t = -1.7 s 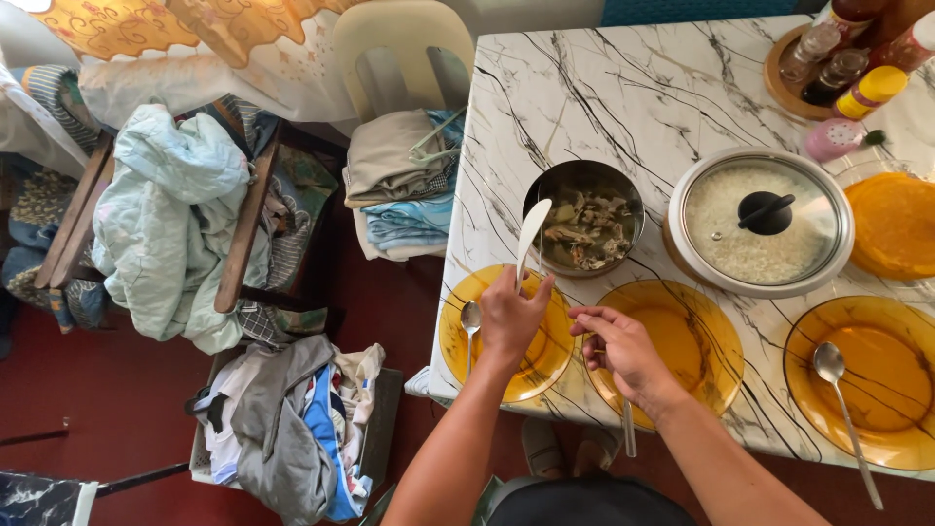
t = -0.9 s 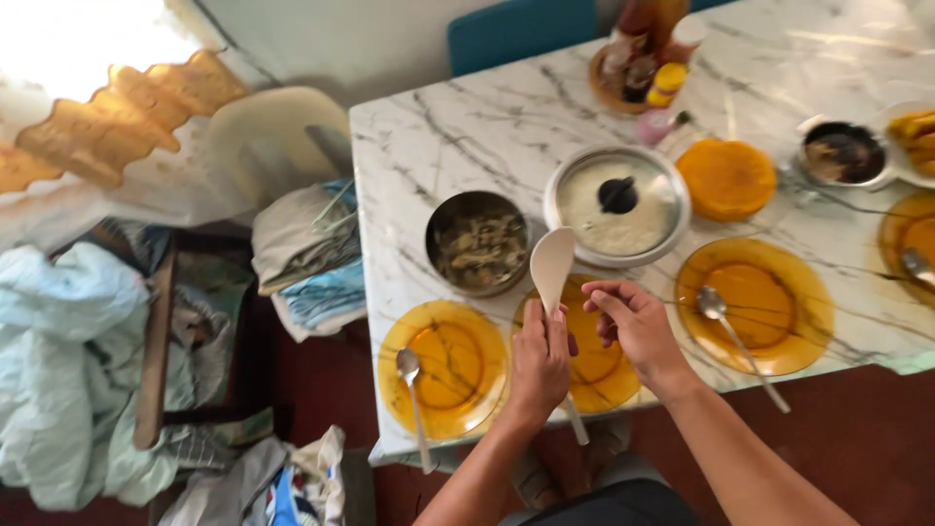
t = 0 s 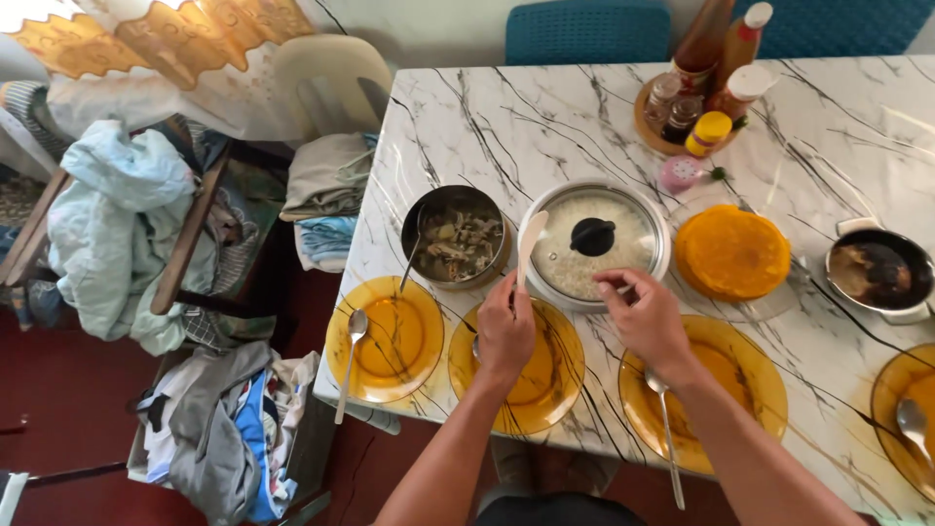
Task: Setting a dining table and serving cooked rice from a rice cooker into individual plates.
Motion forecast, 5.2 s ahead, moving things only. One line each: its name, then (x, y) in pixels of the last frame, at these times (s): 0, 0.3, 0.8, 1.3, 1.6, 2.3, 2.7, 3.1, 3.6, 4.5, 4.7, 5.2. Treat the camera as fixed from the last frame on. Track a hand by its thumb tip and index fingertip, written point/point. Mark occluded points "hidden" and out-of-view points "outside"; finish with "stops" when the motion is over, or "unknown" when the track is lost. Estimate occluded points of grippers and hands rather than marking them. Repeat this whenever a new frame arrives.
white plastic rice paddle: (527, 245) (528, 251) (529, 257) (494, 237) (494, 228) (495, 230) (508, 233) (519, 232) (518, 226) (532, 241) (572, 243) (581, 242)
glass pot lid with black knob: (593, 241) (593, 241) (598, 249) (603, 203) (596, 177) (575, 147) (568, 164) (576, 167) (586, 162) stops
left hand: (519, 285)/(521, 268) (518, 292)/(521, 278) (518, 295)/(520, 283) (485, 281)/(494, 270) (487, 267)/(492, 254) (490, 269)/(495, 257) (500, 271)/(504, 259) (507, 272)/(511, 260) (509, 263)/(513, 251) (511, 279)/(512, 259) (542, 275)/(547, 257) (545, 264)/(544, 265)
right hand: (602, 288)/(597, 281) (610, 242)/(606, 224) (607, 245)/(597, 235) (623, 189)/(610, 176) (609, 156)/(597, 146) (582, 127)/(575, 121) (576, 152)/(574, 146) (579, 160)/(581, 152) (591, 153)/(592, 148) (645, 281)/(642, 270) (634, 321)/(634, 308) (619, 331)/(614, 323)

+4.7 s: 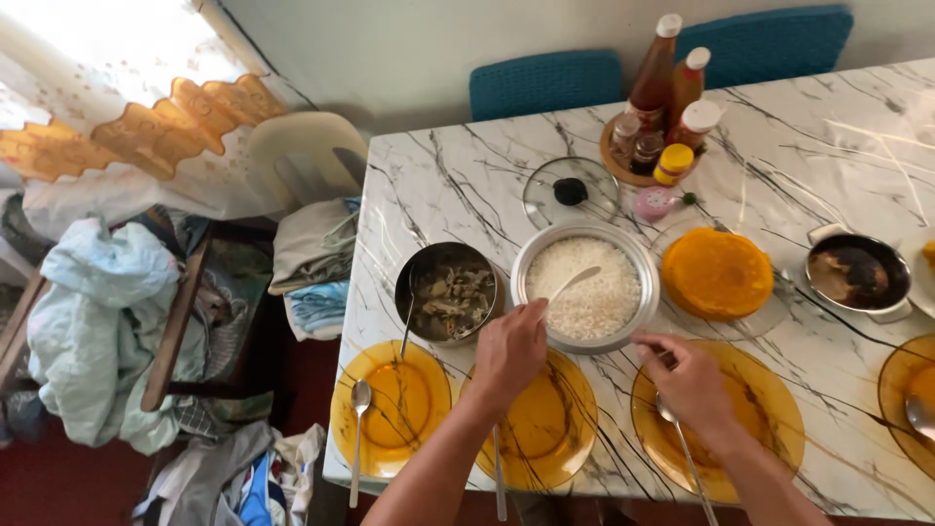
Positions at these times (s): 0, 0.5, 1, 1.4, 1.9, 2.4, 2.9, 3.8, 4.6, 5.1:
white plastic rice paddle: (567, 285) (574, 279) (537, 278) (566, 250) (567, 301) (561, 307) (557, 284) (561, 291) (559, 306) (557, 316)
left hand: (543, 320)/(544, 301) (542, 306)/(541, 307) (514, 310)/(516, 291) (566, 288)/(552, 254) (569, 357)/(555, 313) (543, 332)/(536, 332) (535, 308)/(532, 312) (565, 315)/(561, 327) (558, 318)/(553, 326) (552, 322)/(547, 331)
right hand: (638, 351)/(636, 338) (625, 363)/(620, 355) (610, 373)/(605, 365) (610, 366)/(608, 356) (612, 368)/(605, 360) (632, 363)/(628, 360) (621, 345)/(623, 344) (616, 338)/(617, 338) (632, 343)/(629, 342) (631, 375)/(627, 369)

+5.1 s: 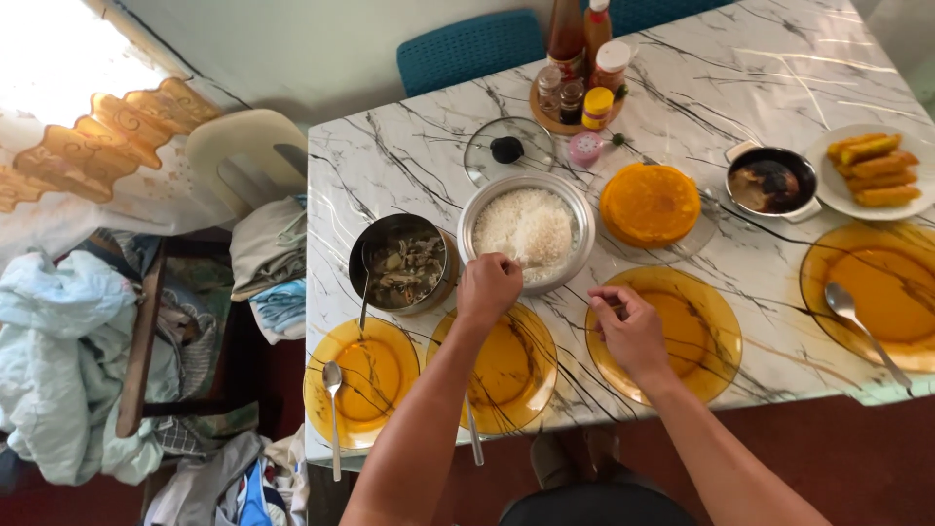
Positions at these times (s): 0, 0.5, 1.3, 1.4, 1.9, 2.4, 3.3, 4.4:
white plastic rice paddle: (519, 259) (574, 272) (829, 279) (841, 274) (886, 263) (868, 274) (883, 287) (872, 297)
scoop of cooked rice: (542, 234) (602, 249) (841, 269) (851, 268) (855, 293) stops
left hand: (514, 264)/(512, 275) (571, 277)/(560, 285) (825, 293)/(804, 293) (833, 290)/(818, 292) (840, 291)/(844, 285) (820, 299)/(828, 289) (826, 315)/(842, 299) (815, 319)/(830, 308)
right hand: (594, 300)/(591, 296) (631, 332)/(628, 326) (892, 349)/(880, 344) (904, 350)/(890, 344) (900, 360)/(888, 355) (902, 354)/(892, 347) (900, 348)/(891, 342) (896, 347)/(886, 342)

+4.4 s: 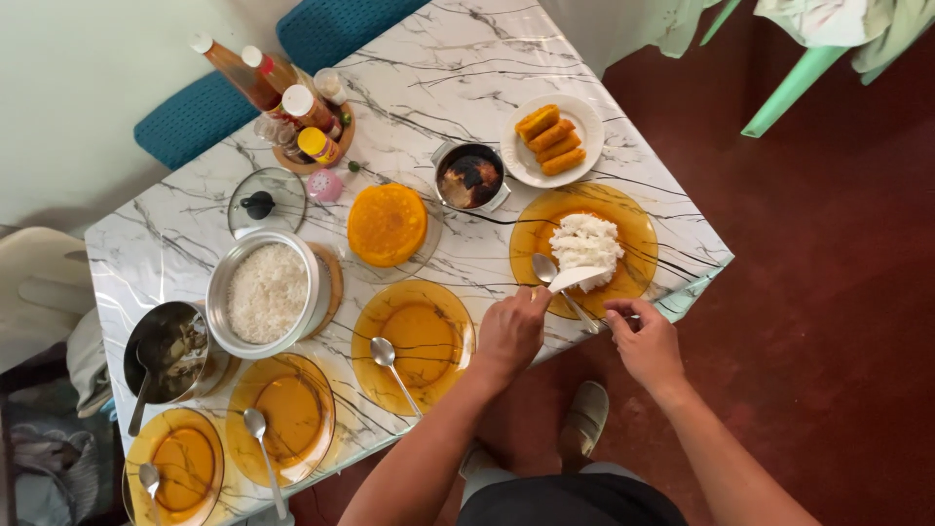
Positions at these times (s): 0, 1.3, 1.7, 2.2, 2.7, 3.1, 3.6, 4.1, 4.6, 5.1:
white plastic rice paddle: (570, 278) (236, 293) (235, 279) (251, 290) (269, 292) (277, 302) (265, 317) (253, 328) (320, 359) (387, 350)
scoop of cooked rice: hidden hidden hidden hidden (278, 289) (283, 294) (273, 303) (256, 306) (334, 341) (397, 363)
left hand: (532, 311)/(541, 298) (230, 320)/(235, 327) (230, 307)/(232, 307) (246, 309)/(247, 317) (261, 304)/(263, 316) (270, 314)/(272, 322) (259, 326)/(268, 326) (249, 333)/(253, 341) (319, 368)/(320, 374) (377, 404)/(372, 375)
right hand: (608, 312)/(607, 306) (311, 336)/(320, 312) (326, 326)/(335, 292) (319, 331)/(331, 297) (313, 333)/(324, 298) (316, 332)/(326, 297) (317, 327)/(337, 294) (351, 346)/(356, 340) (411, 386)/(414, 377) (445, 389)/(447, 378)

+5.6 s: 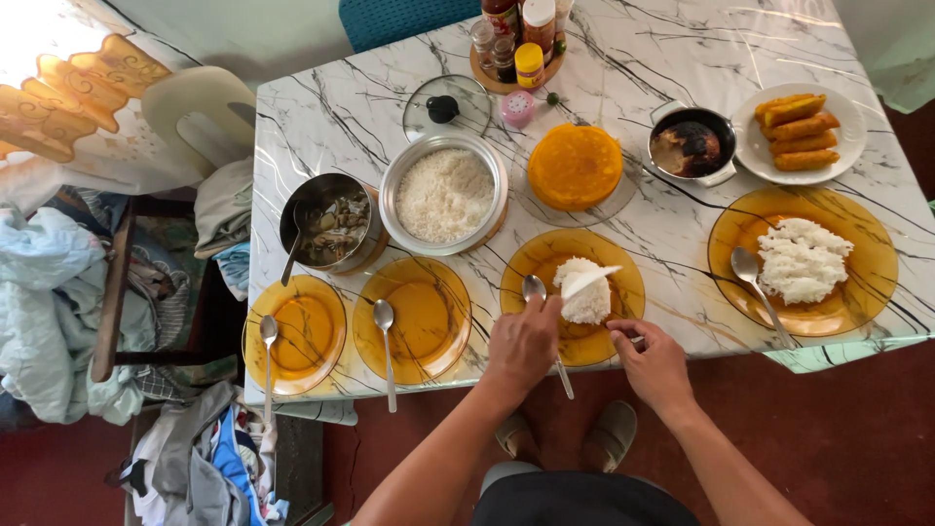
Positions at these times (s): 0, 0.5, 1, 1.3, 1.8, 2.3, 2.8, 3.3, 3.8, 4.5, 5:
white plastic rice paddle: (581, 282) (566, 279) (571, 291) (584, 304) (585, 318) (550, 305) (544, 311) (402, 221) (408, 206) (434, 220) (451, 227)
left hand: (548, 319)/(553, 307) (535, 317)/(538, 302) (535, 327)/(542, 316) (548, 337)/(556, 323) (549, 354)/(555, 340) (523, 345)/(525, 329) (525, 342)/(520, 334) (387, 249)/(381, 249) (387, 234)/(386, 232) (426, 232)/(427, 243) (442, 235)/(441, 238)
right hand: (614, 333)/(611, 326) (613, 336)/(610, 327) (617, 337)/(614, 328) (613, 340)/(613, 332) (616, 343)/(613, 334) (611, 344)/(608, 336) (587, 340)/(586, 335) (488, 279)/(493, 276) (481, 248)/(485, 247) (494, 236)/(497, 235) (485, 249)/(488, 249)

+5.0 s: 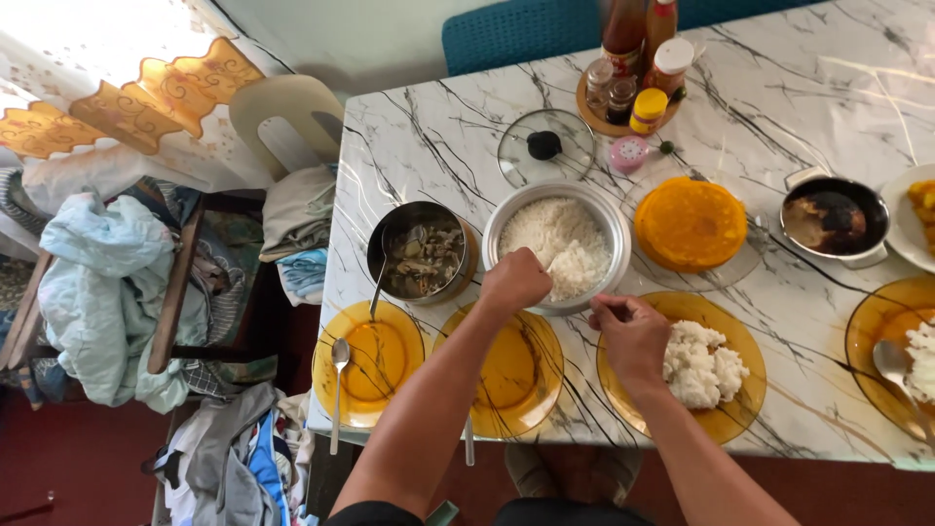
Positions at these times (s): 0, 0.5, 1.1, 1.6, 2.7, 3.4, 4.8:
white plastic rice paddle: (549, 269) (547, 271) (538, 290) (491, 335) (477, 371) stops
scoop of cooked rice: (576, 269) (576, 267) (573, 267) (521, 310) (499, 374) stops
left hand: (540, 277)/(535, 279) (538, 281)/(545, 281) (537, 291)/(534, 296) (489, 342)/(486, 342) (445, 411)/(445, 408) (457, 419)/(458, 410) (455, 397)/(460, 390)
right hand: (594, 301)/(596, 300) (595, 302)/(597, 299) (626, 318)/(618, 326) (585, 363)/(577, 361) (538, 422)/(535, 417) stops

